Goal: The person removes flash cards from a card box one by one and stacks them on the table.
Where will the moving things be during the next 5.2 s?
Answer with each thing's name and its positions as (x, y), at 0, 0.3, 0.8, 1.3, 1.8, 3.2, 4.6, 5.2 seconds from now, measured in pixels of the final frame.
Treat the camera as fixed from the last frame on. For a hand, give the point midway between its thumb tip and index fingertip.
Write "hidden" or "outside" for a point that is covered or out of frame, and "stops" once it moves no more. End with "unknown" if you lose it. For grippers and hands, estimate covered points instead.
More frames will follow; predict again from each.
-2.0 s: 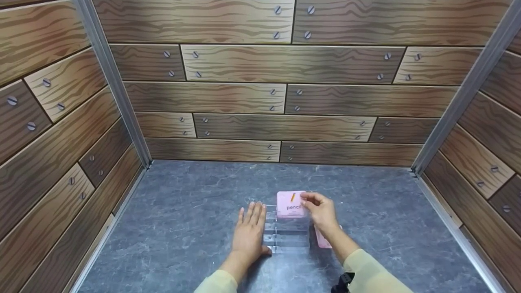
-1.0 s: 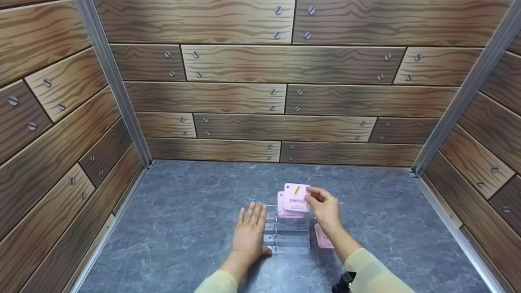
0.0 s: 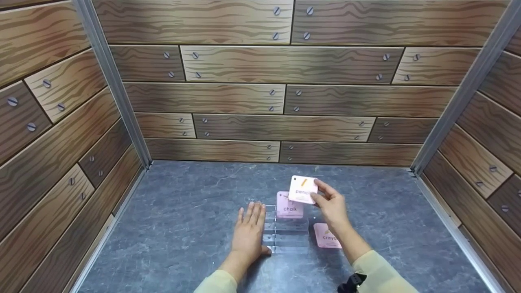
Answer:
pink pencil flash card: (303, 190) (305, 189) (310, 191) (324, 193) (330, 199) (333, 225) (330, 234) (331, 234)
right hand: (319, 190) (322, 191) (328, 193) (342, 195) (346, 202) (347, 228) (343, 233) (344, 231)

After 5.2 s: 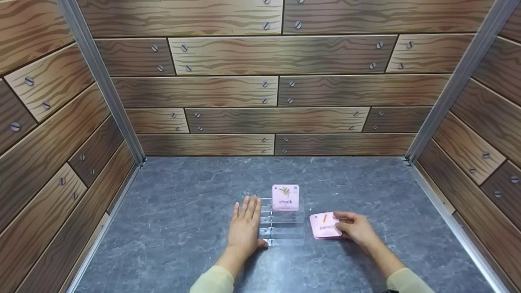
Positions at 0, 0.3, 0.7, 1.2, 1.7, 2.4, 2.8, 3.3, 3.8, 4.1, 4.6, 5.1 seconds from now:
right hand: (340, 222) (341, 220) (343, 220) (345, 218) (346, 215) (342, 203) (337, 196) (321, 189) (312, 190) (309, 190) (303, 191) (301, 193)

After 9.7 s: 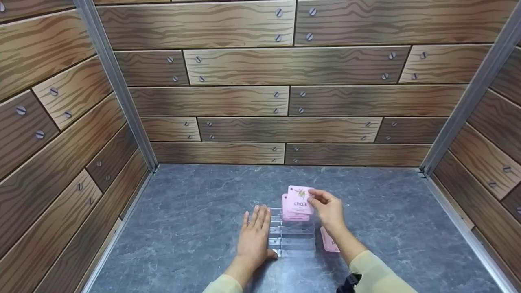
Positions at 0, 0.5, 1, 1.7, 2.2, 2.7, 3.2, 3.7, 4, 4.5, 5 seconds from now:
pink chalk flash card: (301, 199) (305, 196) (311, 191) (316, 191) (320, 191) (326, 192) (334, 196) (338, 202) (338, 204) (340, 208) (342, 214)
right hand: (315, 197) (319, 194) (327, 190) (332, 190) (337, 190) (344, 191) (352, 195) (356, 199) (355, 201) (357, 206) (358, 210)

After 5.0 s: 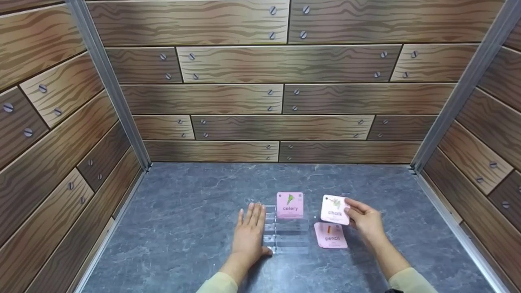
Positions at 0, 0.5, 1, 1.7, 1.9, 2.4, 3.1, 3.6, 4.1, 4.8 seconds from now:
pink chalk flash card: (335, 210) (336, 214) (336, 219) (335, 225) (334, 227) (334, 230) stops
right hand: (351, 207) (351, 210) (350, 215) (348, 221) (348, 223) (346, 225) stops

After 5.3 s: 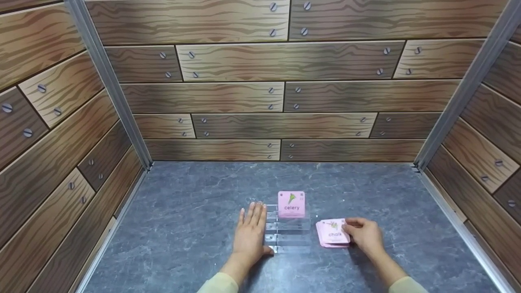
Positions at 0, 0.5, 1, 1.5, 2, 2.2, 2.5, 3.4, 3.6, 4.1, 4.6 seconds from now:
right hand: (350, 225) (353, 223) (350, 214) (341, 202) (328, 196) (324, 195) (318, 193) (309, 197) (308, 197) stops

